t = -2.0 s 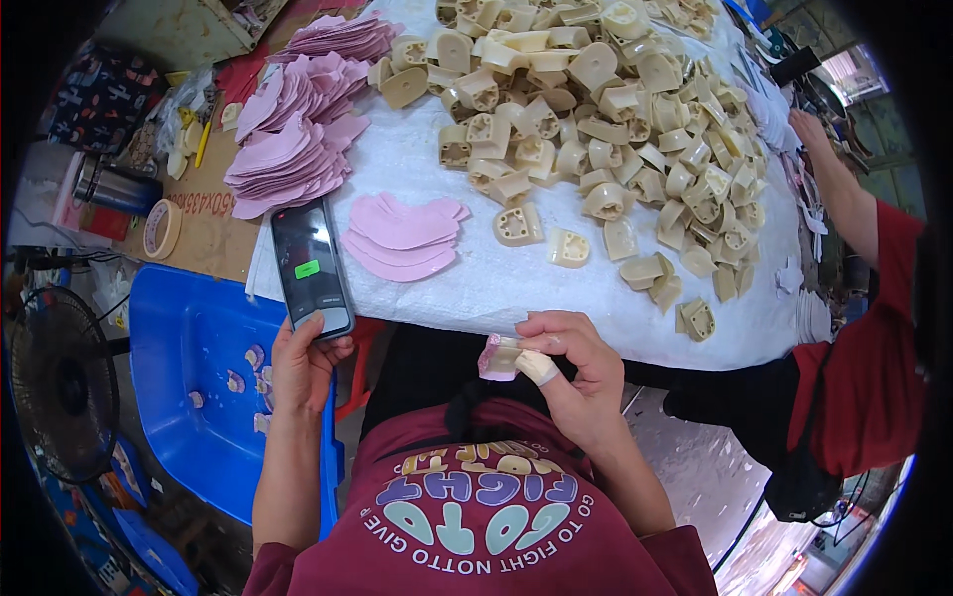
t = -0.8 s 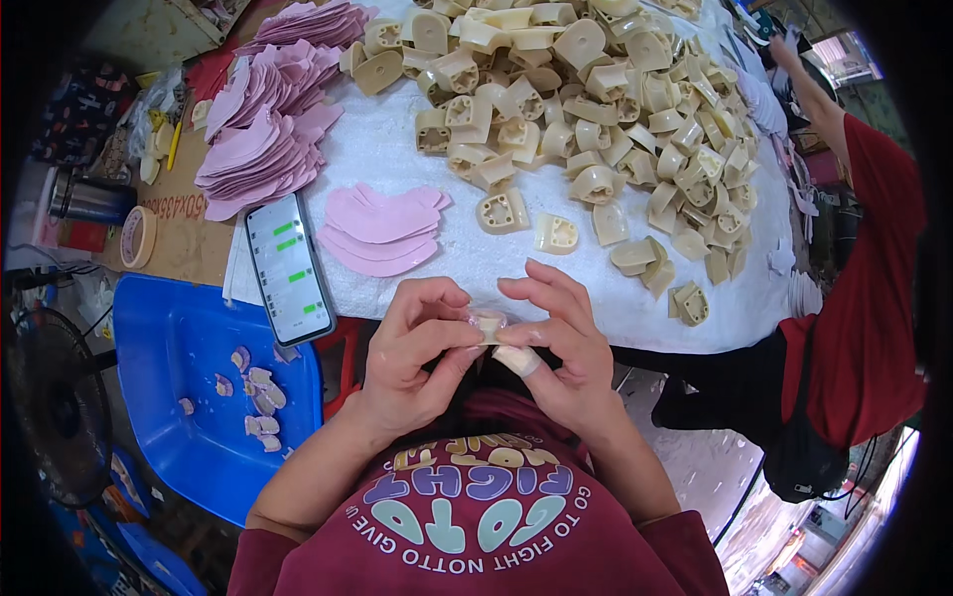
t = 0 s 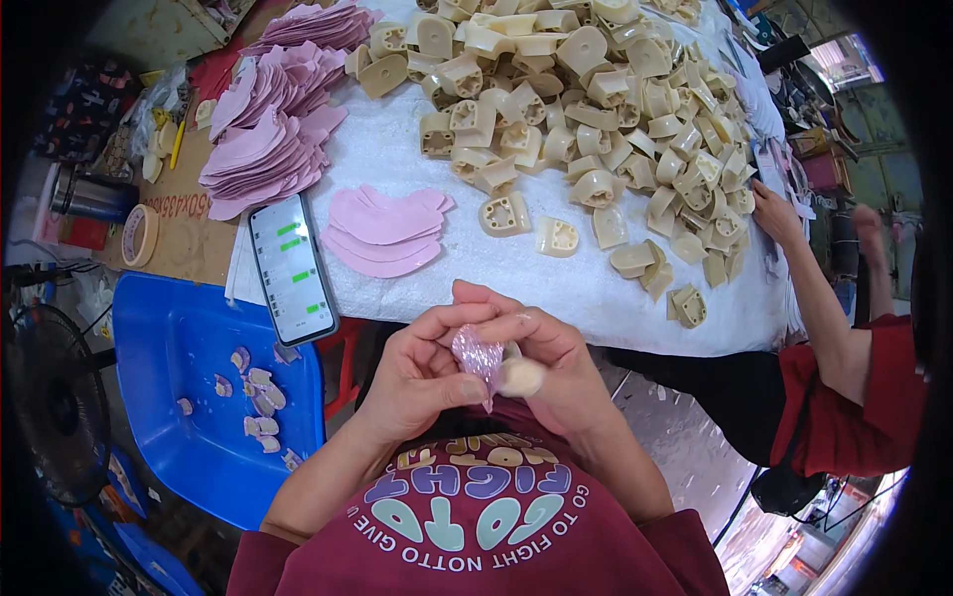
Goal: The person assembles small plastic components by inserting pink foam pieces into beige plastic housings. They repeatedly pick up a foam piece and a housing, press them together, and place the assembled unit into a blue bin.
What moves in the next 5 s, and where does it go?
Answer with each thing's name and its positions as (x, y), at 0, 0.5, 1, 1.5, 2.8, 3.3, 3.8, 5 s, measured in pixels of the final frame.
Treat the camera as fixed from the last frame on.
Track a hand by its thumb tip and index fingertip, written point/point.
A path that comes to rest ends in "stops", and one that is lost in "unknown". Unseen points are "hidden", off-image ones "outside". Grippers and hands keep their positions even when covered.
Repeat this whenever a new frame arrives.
beige housing with glittery pink cover: (479, 359) (474, 363) (477, 369) (474, 378) (495, 361) (502, 347) (507, 332) (499, 316)
left hand: (483, 385)/(488, 321) (474, 386)/(487, 323) (453, 372)/(482, 323) (440, 376)/(486, 323) (479, 382)/(512, 316) (497, 372)/(494, 326) (526, 349)/(487, 318) (493, 329)/(495, 281)
right hand: (496, 379)/(473, 322) (498, 350)/(465, 325) (514, 385)/(462, 331) (497, 372)/(454, 339) (534, 341)/(515, 335) (521, 331)/(507, 320) (541, 305)/(513, 292) (516, 314)/(487, 334)

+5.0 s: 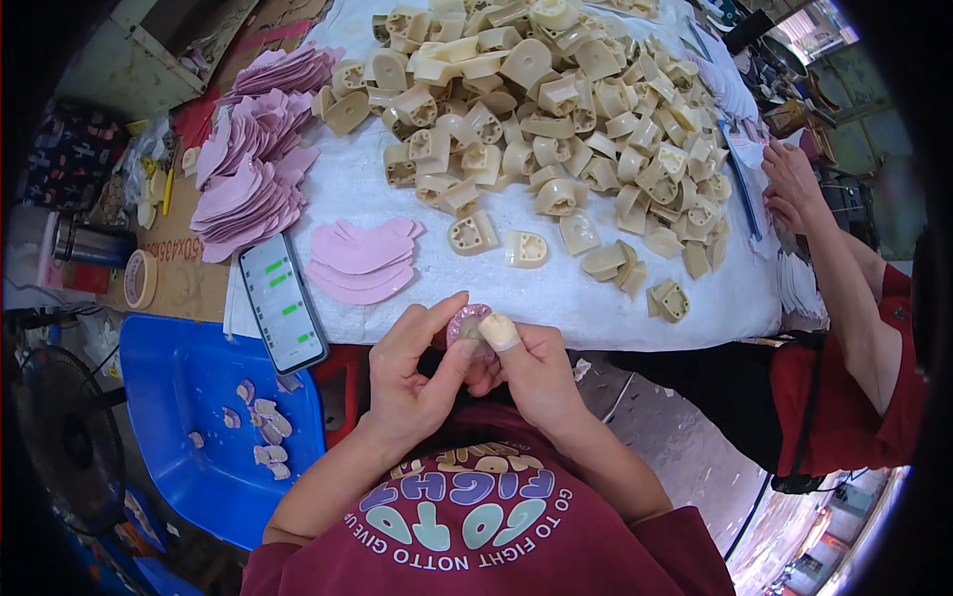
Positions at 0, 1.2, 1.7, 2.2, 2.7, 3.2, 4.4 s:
beige housing with glittery pink cover: (472, 331) (479, 330) (473, 317) (454, 334) (461, 327) (448, 338) (449, 340)
left hand: (468, 344)/(464, 298) (445, 321)/(460, 301) (456, 316)/(460, 285) (429, 313)/(467, 293) (443, 308)/(469, 303) (419, 303)/(466, 317) (421, 311)/(453, 308)
right hand: (489, 328)/(465, 349) (492, 349)/(487, 357) (488, 340)/(496, 336) (470, 346)/(459, 299) (480, 345)/(463, 298) (484, 356)/(470, 320) (464, 366)/(464, 301)

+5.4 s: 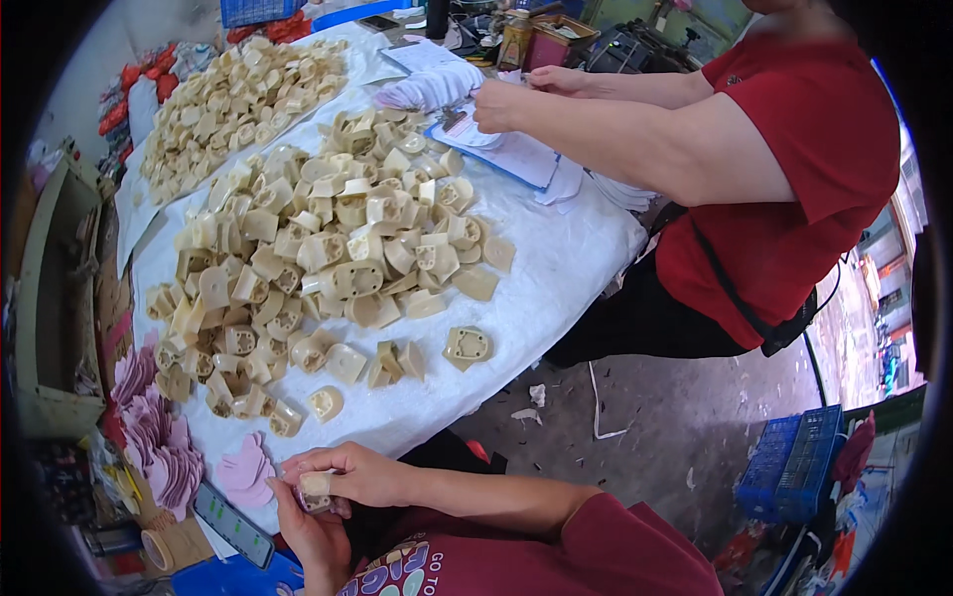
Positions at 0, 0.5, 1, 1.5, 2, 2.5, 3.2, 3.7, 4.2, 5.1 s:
black smartphone: (232, 524) (232, 524) (232, 524) (232, 524) (232, 524) (231, 521) (227, 520) (233, 539) (193, 565) (149, 535)
beige housing with glittery pink cover: (313, 492) (325, 484) (241, 524) hidden hidden hidden hidden hidden hidden hidden
left hand: (269, 477)/(303, 461) (275, 460)/(312, 457) (217, 518)/(226, 508) outside (230, 554)/(204, 563) (240, 531)/(208, 536) (266, 534)/(211, 537) (262, 554)/(219, 555) (223, 573)/(181, 586) (154, 547)/(128, 549)
right hand: (304, 485)/(289, 481) (320, 480)/(297, 469) (328, 489)/(307, 467) (353, 435)/(342, 421) (357, 437)/(343, 425) (356, 441)/(344, 427) (357, 442)/(342, 429) (361, 437)/(343, 427) (376, 421)/(360, 413) (388, 440)/(367, 425)

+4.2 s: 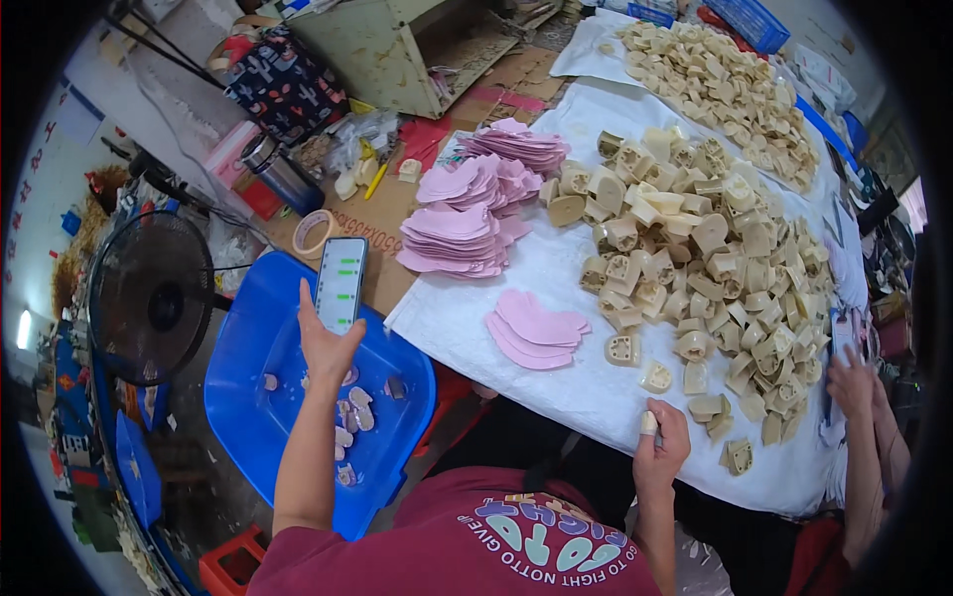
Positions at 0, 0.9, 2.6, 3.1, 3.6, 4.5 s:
black smartphone: (340, 285) (333, 219) (342, 220) stops
pink foam piece: (539, 320) (539, 320) (539, 320) (539, 320) (564, 325) (522, 297)
left hand: (357, 323)/(300, 279) (322, 230)/(293, 198) unknown
right hand: (651, 420)/(653, 404) (655, 444)/(664, 424) unknown

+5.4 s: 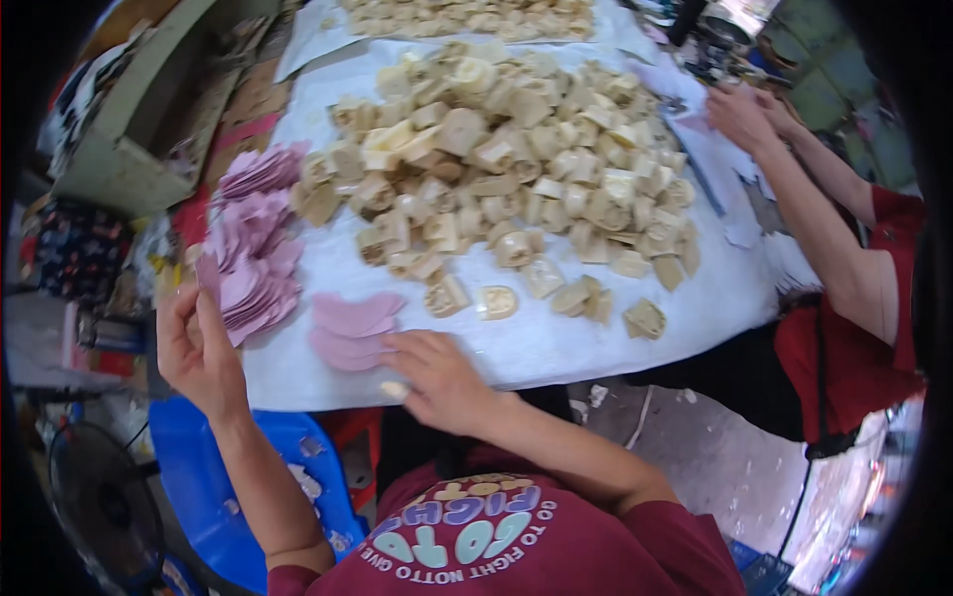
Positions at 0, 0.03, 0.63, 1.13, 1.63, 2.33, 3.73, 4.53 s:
pink foam piece: (209, 280) (222, 282) (456, 347) (382, 322) (446, 275) (457, 308) (464, 344) (467, 378)
cream plastic housing: (496, 302) (496, 302) (496, 302) (497, 313) (499, 325) (491, 351) (479, 357) (477, 378)
left hand: (202, 298)/(202, 293) (217, 299)/(216, 292) (443, 382)/(464, 354) (350, 320)/(367, 297) (420, 292)/(447, 263) (430, 309)/(444, 288) (445, 348)/(461, 336) (465, 379)/(469, 306)
right hand: (400, 391)/(383, 359) (392, 392)/(380, 358) (489, 344)/(462, 352) (469, 332)/(465, 289) (498, 351)/(493, 320) (498, 353)/(483, 313) (506, 374)/(499, 344) (502, 386)/(496, 366)

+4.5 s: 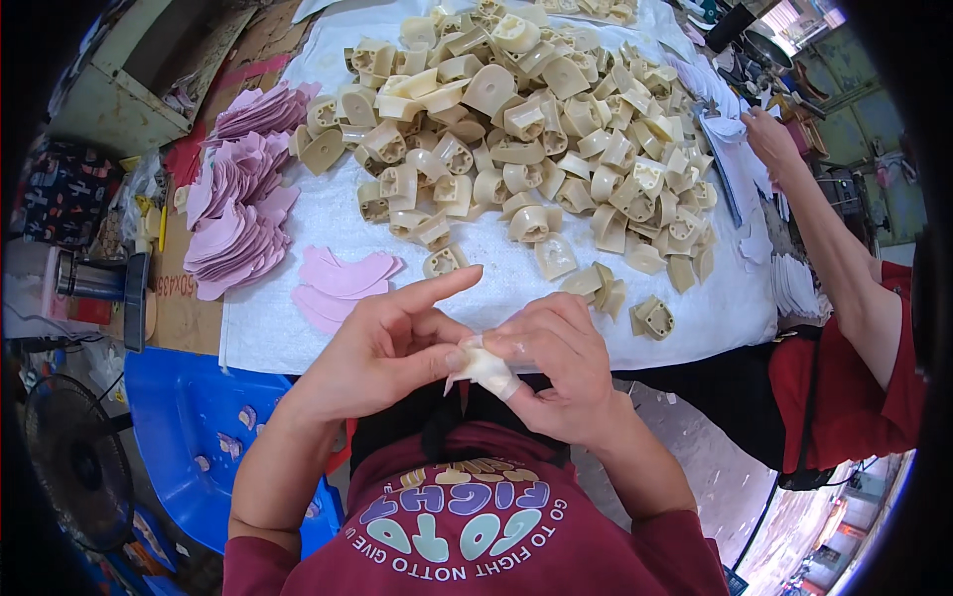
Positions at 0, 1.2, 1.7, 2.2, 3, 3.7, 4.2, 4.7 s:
pink foam piece: (465, 358) (452, 347) (511, 348) (509, 337) (515, 353) (470, 324) (463, 349) (456, 307)
cream plastic housing: (476, 361) (474, 347) (484, 344) (470, 361) (479, 326) (484, 339) (481, 345) (474, 314)
left hand: (464, 360)/(477, 279) (455, 338)/(461, 329) (465, 354)/(463, 340) (456, 381)/(452, 367) (464, 341)/(466, 336) (459, 327)/(444, 311) (455, 331)/(443, 312) (464, 321)/(446, 310)
right hand: (501, 371)/(500, 350) (475, 360)/(484, 342) (487, 358)/(495, 339) (522, 363)/(530, 285) (494, 350)/(494, 308) (494, 356)/(477, 312) (483, 349)/(467, 323) (484, 323)/(490, 310)

